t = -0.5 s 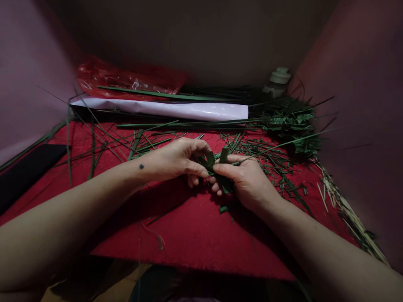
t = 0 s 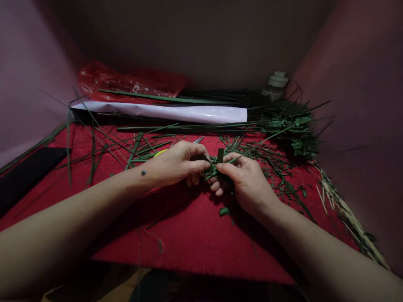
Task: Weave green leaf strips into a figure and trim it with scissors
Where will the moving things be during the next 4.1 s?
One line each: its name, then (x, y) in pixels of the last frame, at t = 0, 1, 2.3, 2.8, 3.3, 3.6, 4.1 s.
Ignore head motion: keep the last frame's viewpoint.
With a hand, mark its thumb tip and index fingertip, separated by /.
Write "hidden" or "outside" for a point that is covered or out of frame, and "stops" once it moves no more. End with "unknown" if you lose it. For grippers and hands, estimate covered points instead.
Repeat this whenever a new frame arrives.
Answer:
woven green leaf figure: (216, 166) (211, 169) (217, 165) (220, 167) (224, 171) (223, 167) (220, 167)
left hand: (211, 166)/(213, 170) (210, 164)/(213, 168) (216, 165)/(215, 168) (223, 163)/(221, 166) (224, 165)/(224, 170) (218, 166)/(219, 170) (212, 167)/(213, 171)
right hand: (216, 164)/(222, 161) (209, 170)/(214, 171) (219, 162)/(222, 163) (219, 164)/(222, 164) (220, 164)/(221, 165) (220, 161)/(224, 161) (219, 163)/(224, 161)

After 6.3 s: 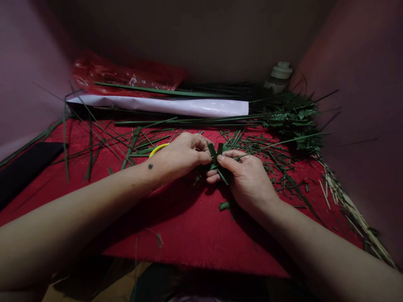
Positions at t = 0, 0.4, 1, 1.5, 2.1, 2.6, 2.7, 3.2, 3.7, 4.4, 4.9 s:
woven green leaf figure: (215, 161) (216, 163) (216, 163) (217, 162) (216, 161) (216, 160) (216, 160) (216, 163) (218, 164) (212, 170) (213, 173)
left hand: (212, 160)/(210, 165) (210, 159)/(215, 165) (210, 160)/(214, 167) (211, 160)/(213, 166) (214, 163)/(216, 161) (209, 166)/(209, 169) (210, 167)/(210, 169) (217, 160)/(216, 164) (217, 156)/(219, 154) (214, 156)/(215, 162) (218, 154)/(221, 158)
right hand: (217, 156)/(219, 156) (218, 156)/(215, 158) (217, 158)/(214, 161) (218, 155)/(214, 160) (219, 154)/(218, 158) (221, 152)/(221, 156) (221, 152)/(221, 156) (218, 156)/(220, 155) (218, 159)/(222, 157) (213, 166)/(212, 163) (213, 170)/(212, 168)

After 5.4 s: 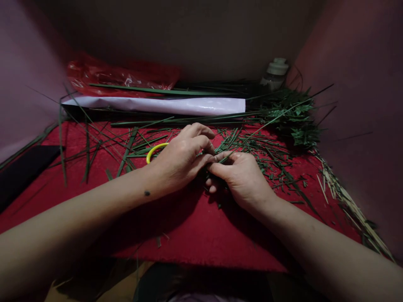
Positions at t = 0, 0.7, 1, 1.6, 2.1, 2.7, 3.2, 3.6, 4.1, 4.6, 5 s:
woven green leaf figure: (207, 170) (220, 169) (216, 165) (217, 163) (215, 162) stops
left hand: (215, 156)/(215, 159) (218, 163)/(221, 167) (216, 152)/(218, 154) (213, 152)/(217, 154) (211, 157)/(210, 155) (209, 158)/(209, 157) (206, 152)/(210, 154) stops
right hand: (208, 167)/(208, 167) (215, 159)/(215, 156) (214, 156)/(218, 153) (218, 157)/(219, 154) (219, 157)/(217, 160) (219, 159)/(218, 162) (217, 156)/(217, 158) (217, 156)/(214, 157) (217, 157)/(216, 158) (218, 158)/(212, 156) (216, 156)/(211, 158)

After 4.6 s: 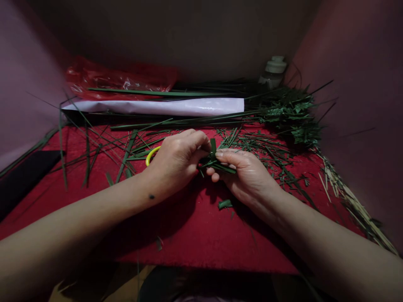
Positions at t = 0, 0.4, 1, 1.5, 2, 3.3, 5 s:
woven green leaf figure: (213, 160) (212, 161) (212, 162) (210, 164) (209, 169) (214, 177) (199, 204)
left hand: (205, 152)/(208, 157) (204, 153)/(209, 156) (207, 152)/(206, 156) (207, 158)/(204, 162) (213, 156)/(210, 159) (222, 156)/(219, 167) unknown
right hand: (217, 158)/(211, 157) (215, 157)/(210, 159) (214, 155)/(211, 156) (211, 159)/(210, 161) (208, 160)/(208, 163) (208, 173)/(205, 169) (203, 202)/(194, 178)

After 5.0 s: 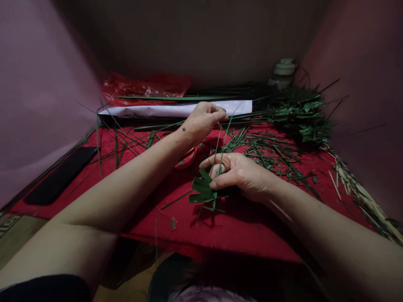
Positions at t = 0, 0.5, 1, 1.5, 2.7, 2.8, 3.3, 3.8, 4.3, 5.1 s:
woven green leaf figure: (208, 190) (208, 191) (209, 193) (208, 185) (215, 156) (217, 155) (217, 155) (220, 156) (218, 163) (218, 162)
right hand: (211, 187)/(203, 169) (212, 190)/(203, 171) (213, 192)/(201, 173) (216, 187)/(202, 165) (219, 153)/(218, 152) (220, 151)/(220, 152) (220, 151)/(218, 147) (224, 149)/(225, 149) (221, 158)/(216, 152) (223, 155)/(218, 156)

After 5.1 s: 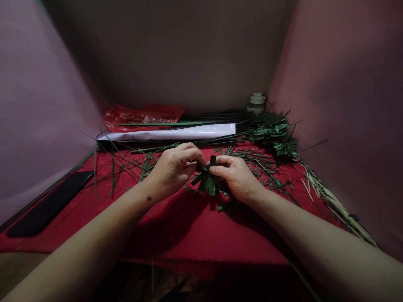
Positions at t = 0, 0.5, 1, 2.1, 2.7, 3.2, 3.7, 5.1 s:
woven green leaf figure: (208, 177) (205, 182) (208, 181) (212, 169) (219, 171) (218, 169) (216, 168) (216, 173)
left hand: (200, 166)/(205, 169) (204, 166)/(207, 165) (205, 166)/(204, 168) (196, 162)/(195, 172) (172, 146)/(178, 145) (209, 138)/(210, 144) (206, 160)/(205, 167) (207, 166)/(205, 170)
right hand: (212, 171)/(209, 172) (206, 177)/(204, 172) (208, 175)/(211, 173) (214, 162)/(215, 163) (217, 163)/(224, 166) (216, 163)/(222, 168) unknown

